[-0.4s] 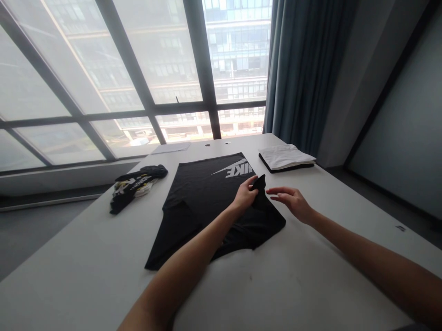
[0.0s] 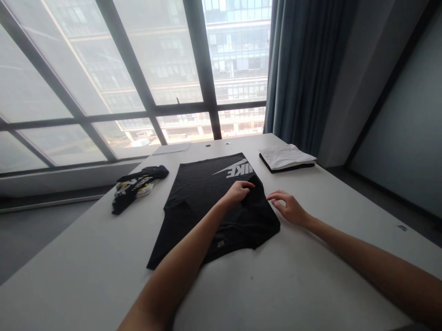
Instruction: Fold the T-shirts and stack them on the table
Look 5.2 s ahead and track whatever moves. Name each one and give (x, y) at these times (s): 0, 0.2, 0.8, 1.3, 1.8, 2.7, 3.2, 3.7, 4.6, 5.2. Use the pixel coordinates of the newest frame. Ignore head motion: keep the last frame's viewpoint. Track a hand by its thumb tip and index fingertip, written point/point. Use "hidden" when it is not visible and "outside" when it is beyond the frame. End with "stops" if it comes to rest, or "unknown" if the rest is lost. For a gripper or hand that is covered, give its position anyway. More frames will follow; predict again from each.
left hand: (248, 193)/(255, 188) (250, 197)/(254, 193) (251, 197)/(252, 190) (256, 197)/(260, 193) (264, 205)/(264, 195) (281, 225)/(285, 223) (283, 228)/(283, 229) (274, 212)/(269, 198) (270, 209)/(265, 196) (270, 208)/(265, 196)
right hand: (272, 200)/(266, 201) (269, 213)/(262, 204) (272, 224)/(260, 210) (261, 186)/(258, 188) (262, 182)/(263, 187) (260, 186)/(262, 187) (261, 186)/(263, 187) (263, 181)/(262, 183) (263, 183)/(263, 187) (268, 177)/(266, 180)

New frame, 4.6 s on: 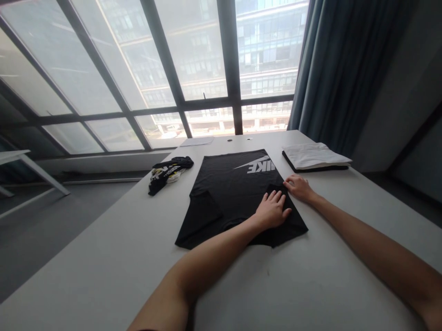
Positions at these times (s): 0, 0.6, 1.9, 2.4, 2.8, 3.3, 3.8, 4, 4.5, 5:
left hand: (292, 209)/(286, 195) (292, 208)/(286, 195) (289, 205)/(287, 193) (295, 209)/(296, 199) (271, 189)/(270, 181) (287, 202)/(287, 191) (324, 251)/(307, 217) (337, 280)/(317, 233) (293, 206)/(296, 201) (281, 197)/(281, 195)
right hand: (285, 181)/(285, 185) (290, 176)/(288, 178) (288, 175)/(285, 184) (283, 184)/(283, 180) (283, 182)/(282, 181) (281, 186)/(282, 181) (281, 187)/(282, 182) (281, 186)/(282, 182) (281, 186)/(282, 181) (282, 181)/(275, 176)

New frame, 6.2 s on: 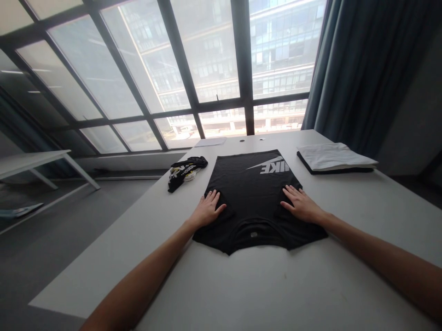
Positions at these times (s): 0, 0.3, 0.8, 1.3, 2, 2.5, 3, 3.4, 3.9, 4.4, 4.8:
left hand: (224, 203)/(220, 192) (222, 200)/(216, 192) (231, 206)/(228, 193) (238, 212)/(239, 198) (251, 242)/(263, 223) (253, 250)/(267, 239) (254, 251)/(268, 238) (255, 254)/(268, 241) (219, 199)/(218, 191) (228, 205)/(227, 193) (230, 207)/(229, 195)
right hand: (281, 202)/(281, 190) (281, 203)/(282, 190) (281, 199)/(278, 186) (276, 207)/(271, 191) (276, 233)/(260, 214) (278, 233)/(262, 223) (277, 236)/(267, 233) (275, 231)/(263, 227) (285, 199)/(287, 189) (290, 194)/(289, 186) (288, 192)/(288, 182)

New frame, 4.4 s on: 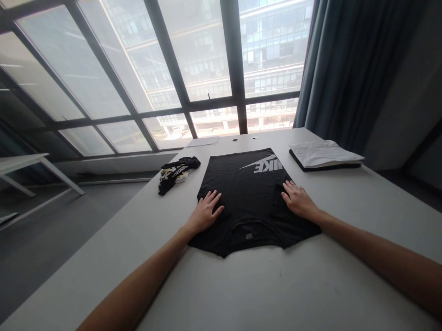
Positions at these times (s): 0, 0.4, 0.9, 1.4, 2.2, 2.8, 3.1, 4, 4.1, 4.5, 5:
left hand: (222, 206)/(221, 194) (224, 208)/(223, 196) (272, 236)/(275, 217) (329, 257)/(325, 246) (324, 256)/(325, 246) (328, 257)/(326, 242) (327, 257)/(326, 241) (328, 259)/(324, 242) (328, 258)/(325, 241) (305, 229)/(291, 209) (268, 213)/(274, 203)
right hand: (283, 192)/(282, 184) (282, 190)/(282, 180) (289, 183)/(283, 178) (287, 189)/(281, 184) (309, 222)/(309, 220) (307, 202)/(300, 203) (311, 185)/(297, 197) (291, 166)/(282, 170) (290, 167)/(281, 172) (297, 169)/(285, 174) (287, 187)/(282, 186)

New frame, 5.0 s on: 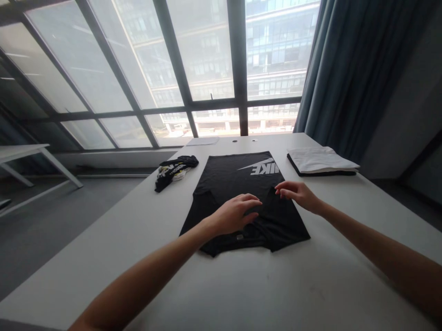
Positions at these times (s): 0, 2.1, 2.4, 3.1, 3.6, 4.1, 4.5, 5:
black Nike T-shirt: (240, 197) (240, 208) (241, 209) (240, 211) (241, 193) (240, 186) stops
left hand: (259, 215)/(265, 206) (192, 255)/(196, 255) (189, 261)/(198, 257) (190, 254)/(200, 254) (198, 199)/(192, 205) (213, 182)/(208, 184) stops

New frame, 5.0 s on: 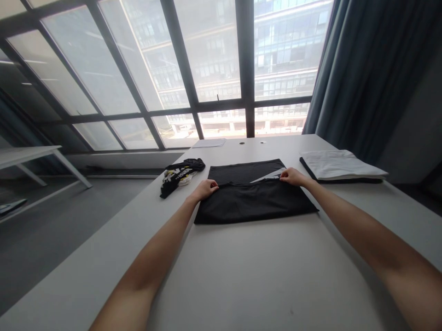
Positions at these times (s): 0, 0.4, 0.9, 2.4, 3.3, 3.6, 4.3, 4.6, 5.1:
left hand: (219, 189)/(218, 189) (220, 189)/(221, 185) (204, 194)/(205, 190) (205, 219)/(201, 213) (206, 222)/(203, 209) (206, 220)/(203, 206) (204, 219)/(203, 203) (207, 220)/(201, 203) (207, 218)/(204, 209)
right hand: (280, 180)/(280, 181) (279, 176)/(279, 175) (287, 186)/(283, 182) (311, 206)/(310, 198) (308, 206)/(308, 190) (308, 204)/(308, 188) (308, 206)/(306, 189) (308, 207)/(305, 190) (306, 203)/(304, 194)

